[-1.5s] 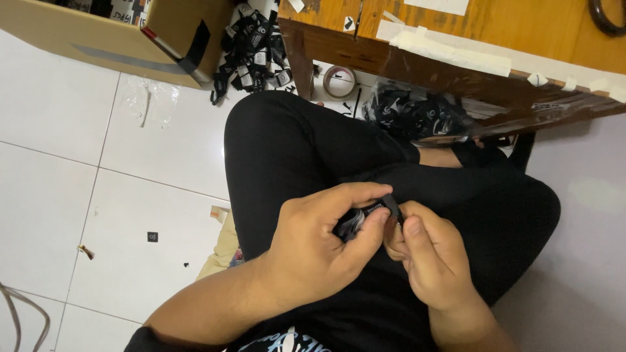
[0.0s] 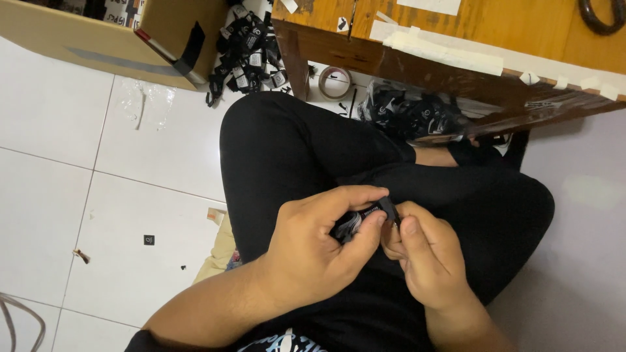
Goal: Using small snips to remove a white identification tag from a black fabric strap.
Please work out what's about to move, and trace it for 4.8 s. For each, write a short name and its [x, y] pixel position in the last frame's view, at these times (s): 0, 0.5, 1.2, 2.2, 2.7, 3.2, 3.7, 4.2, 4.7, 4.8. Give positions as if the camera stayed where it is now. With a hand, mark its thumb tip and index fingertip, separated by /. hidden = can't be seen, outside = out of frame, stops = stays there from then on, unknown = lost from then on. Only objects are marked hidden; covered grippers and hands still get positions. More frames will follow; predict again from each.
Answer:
black fabric strap with white tag: [360, 216] [362, 216] [361, 216] [358, 194] [367, 195] [377, 197] [378, 194] [367, 188] [383, 208] [383, 211]
small black thread snips: [396, 219] [396, 220] [396, 219] [419, 200] [408, 196] [405, 192] [422, 196] [397, 220] [429, 208] [435, 209]
left hand: [378, 219]/[381, 194] [378, 224]/[383, 195] [379, 223]/[384, 194] [366, 200]/[378, 186] [360, 214]/[383, 185] [367, 207]/[375, 170] [367, 198]/[367, 166] [377, 197]/[363, 164] [390, 222]/[379, 175] [396, 222]/[382, 182]
right hand: [407, 218]/[385, 240] [405, 220]/[387, 244] [407, 220]/[389, 244] [427, 211]/[393, 200] [382, 204]/[379, 189] [377, 226]/[376, 180] [391, 209]/[390, 195] [367, 235]/[379, 232] [405, 225]/[392, 204] [408, 225]/[398, 211]

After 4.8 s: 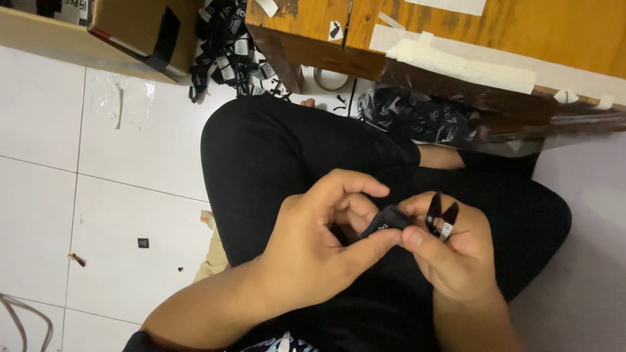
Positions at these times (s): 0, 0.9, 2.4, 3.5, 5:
black fabric strap with white tag: [384, 221] [391, 213] [393, 210] [387, 212] [369, 222]
small black thread snips: [442, 217] [451, 222] [459, 224] [457, 223] [435, 241]
left hand: [397, 239]/[382, 195] [392, 231]/[381, 213] [395, 228]/[388, 195] [389, 227]/[394, 211] [384, 231]/[391, 229]
right hand: [411, 233]/[402, 217] [405, 235]/[401, 215] [408, 228]/[412, 219] [404, 224]/[413, 217] [417, 253]/[408, 230]

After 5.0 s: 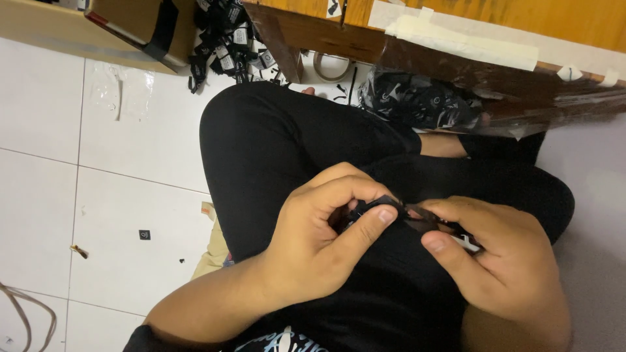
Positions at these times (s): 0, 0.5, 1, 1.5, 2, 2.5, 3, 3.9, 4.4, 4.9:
small black thread snips: [440, 227] [433, 220] [430, 219] [429, 218] [427, 219] [433, 219] [431, 218] stops
right hand: [422, 239]/[413, 216] [412, 235]/[411, 212] [411, 232]/[408, 213] [409, 231]/[410, 209] [406, 228]/[406, 214] [424, 230]/[413, 211] [416, 229]/[409, 216] [411, 225]/[410, 210] [419, 223]/[412, 209] [411, 225]/[408, 211]

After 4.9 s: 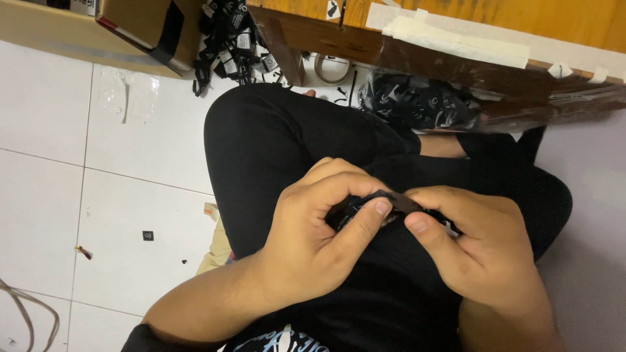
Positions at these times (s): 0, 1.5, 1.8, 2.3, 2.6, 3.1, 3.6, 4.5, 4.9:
black fabric strap with white tag: [364, 201] [364, 206] [360, 191] [392, 185] [397, 188] [389, 201] [388, 205] [380, 217] [374, 220]
small black thread snips: [424, 211] [429, 206] [459, 166] [435, 181] [443, 189] [442, 218] [457, 215] [448, 195] [421, 206]
left hand: [383, 207]/[390, 205] [383, 211]/[391, 206] [373, 196]/[382, 191] [391, 227]/[404, 218] [397, 239]/[413, 237] [387, 227]/[366, 204] [390, 218]/[386, 194] [376, 213]/[379, 204] [372, 215]/[370, 210]
right hand: [407, 220]/[404, 207] [416, 207]/[409, 201] [450, 182]/[430, 179] [422, 201]/[405, 197] [412, 209]/[404, 198] [406, 213]/[404, 205] [396, 220]/[411, 196] [405, 208]/[406, 194] [424, 214]/[402, 202]

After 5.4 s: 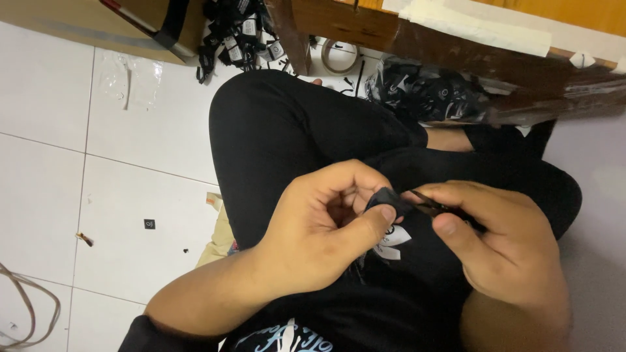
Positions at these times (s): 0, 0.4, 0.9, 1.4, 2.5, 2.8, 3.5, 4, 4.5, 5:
black fabric strap with white tag: [386, 214] [389, 213] [389, 213] [389, 212] [389, 211] [388, 211] [392, 215] [394, 215] [391, 213] [387, 194]
left hand: [389, 219]/[392, 209] [392, 216]/[400, 211] [392, 214]/[400, 209] [391, 213]/[401, 207] [387, 207]/[398, 205] [388, 208]/[398, 205] [391, 216]/[405, 211] [395, 215]/[405, 213] [389, 216]/[402, 214] [378, 189]/[390, 173]
right hand: [432, 222]/[417, 200] [420, 225]/[409, 197] [411, 225]/[401, 194] [411, 220]/[402, 194] [418, 218]/[424, 198] [417, 218]/[426, 205] [415, 222]/[423, 203] [414, 221]/[422, 205] [423, 218]/[429, 199] [396, 214]/[396, 203]

